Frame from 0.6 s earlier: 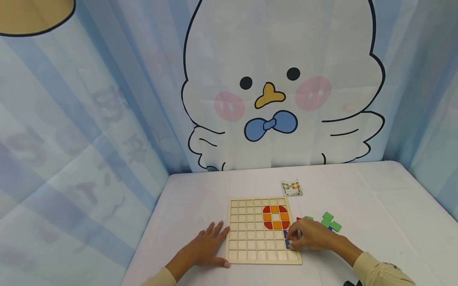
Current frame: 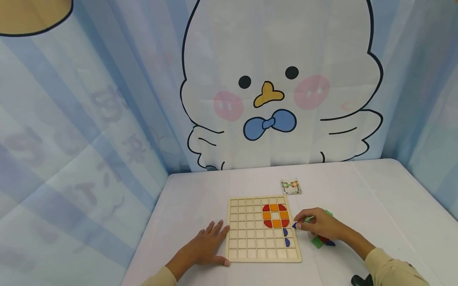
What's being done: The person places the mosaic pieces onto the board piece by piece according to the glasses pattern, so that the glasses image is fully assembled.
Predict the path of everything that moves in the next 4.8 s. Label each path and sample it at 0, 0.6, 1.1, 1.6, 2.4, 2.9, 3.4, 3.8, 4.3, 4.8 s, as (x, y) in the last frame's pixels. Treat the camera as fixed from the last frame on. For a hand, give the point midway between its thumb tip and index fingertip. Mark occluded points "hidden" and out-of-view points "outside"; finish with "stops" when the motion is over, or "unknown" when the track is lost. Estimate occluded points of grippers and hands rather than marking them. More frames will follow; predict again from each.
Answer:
blue semicircle tile: (294, 226) (295, 225) (295, 226) (297, 228) (293, 229) (284, 243) (281, 252) stops
right hand: (295, 223) (296, 224) (295, 226) (295, 229) (291, 231) (283, 244) (280, 253) stops

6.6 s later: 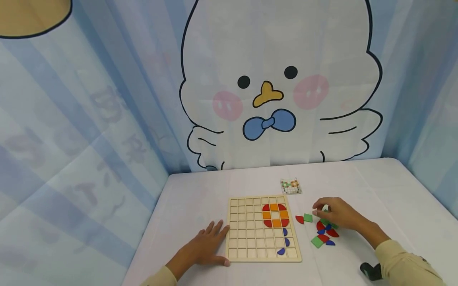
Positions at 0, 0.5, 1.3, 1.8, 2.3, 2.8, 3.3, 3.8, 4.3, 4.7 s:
green square tile: (326, 210) (326, 210) (328, 213) (326, 211) (306, 208) (283, 210) (270, 209) (261, 211) (258, 214) (258, 215)
right hand: (313, 212) (321, 211) (325, 214) (322, 213) (304, 209) (283, 209) (271, 209) (263, 210) (260, 214) (259, 215)

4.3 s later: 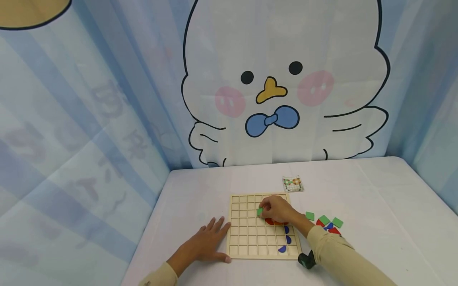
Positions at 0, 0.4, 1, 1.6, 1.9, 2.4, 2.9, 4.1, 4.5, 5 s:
green square tile: (310, 215) (310, 215) (310, 215) (310, 215) (310, 215) (310, 215) (310, 215) (300, 212) (281, 211) (262, 209)
right hand: (261, 211) (260, 213) (260, 213) (259, 212) (263, 209) (295, 210) (307, 216) (296, 213) (281, 209) (263, 209)

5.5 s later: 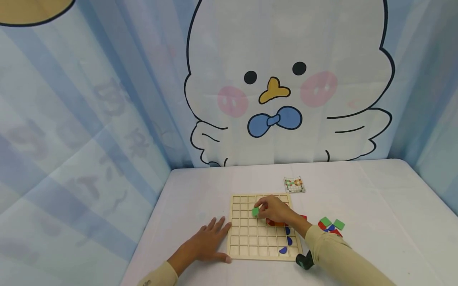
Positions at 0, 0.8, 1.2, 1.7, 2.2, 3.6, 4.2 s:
right hand: (257, 211) (253, 213) (253, 214) (258, 209) (288, 210) (302, 220) (295, 218)

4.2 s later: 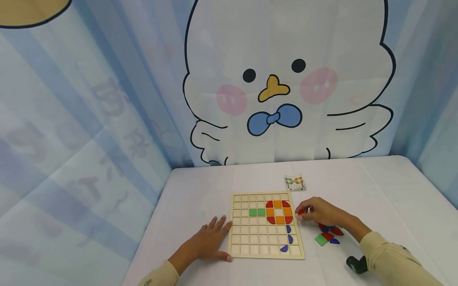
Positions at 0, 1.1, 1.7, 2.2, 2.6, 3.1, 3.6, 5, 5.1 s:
red quarter-circle tile: (301, 212) (268, 204) (254, 202) stops
right hand: (296, 216) (268, 205) (253, 204) (251, 204) (252, 204) (253, 205) (260, 200) (337, 222) (337, 222)

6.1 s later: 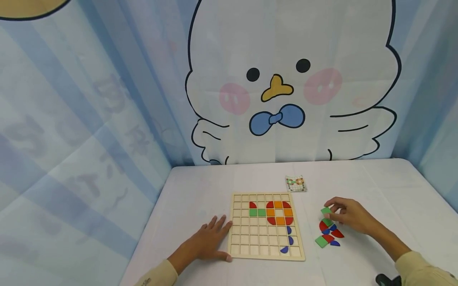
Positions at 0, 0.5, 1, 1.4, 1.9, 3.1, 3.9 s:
green square tile: (326, 211) (302, 210) (284, 209) (269, 209) (257, 208) (245, 205) (245, 204)
right hand: (324, 211) (302, 208) (284, 208) (270, 209) (257, 207) (246, 204) (259, 203)

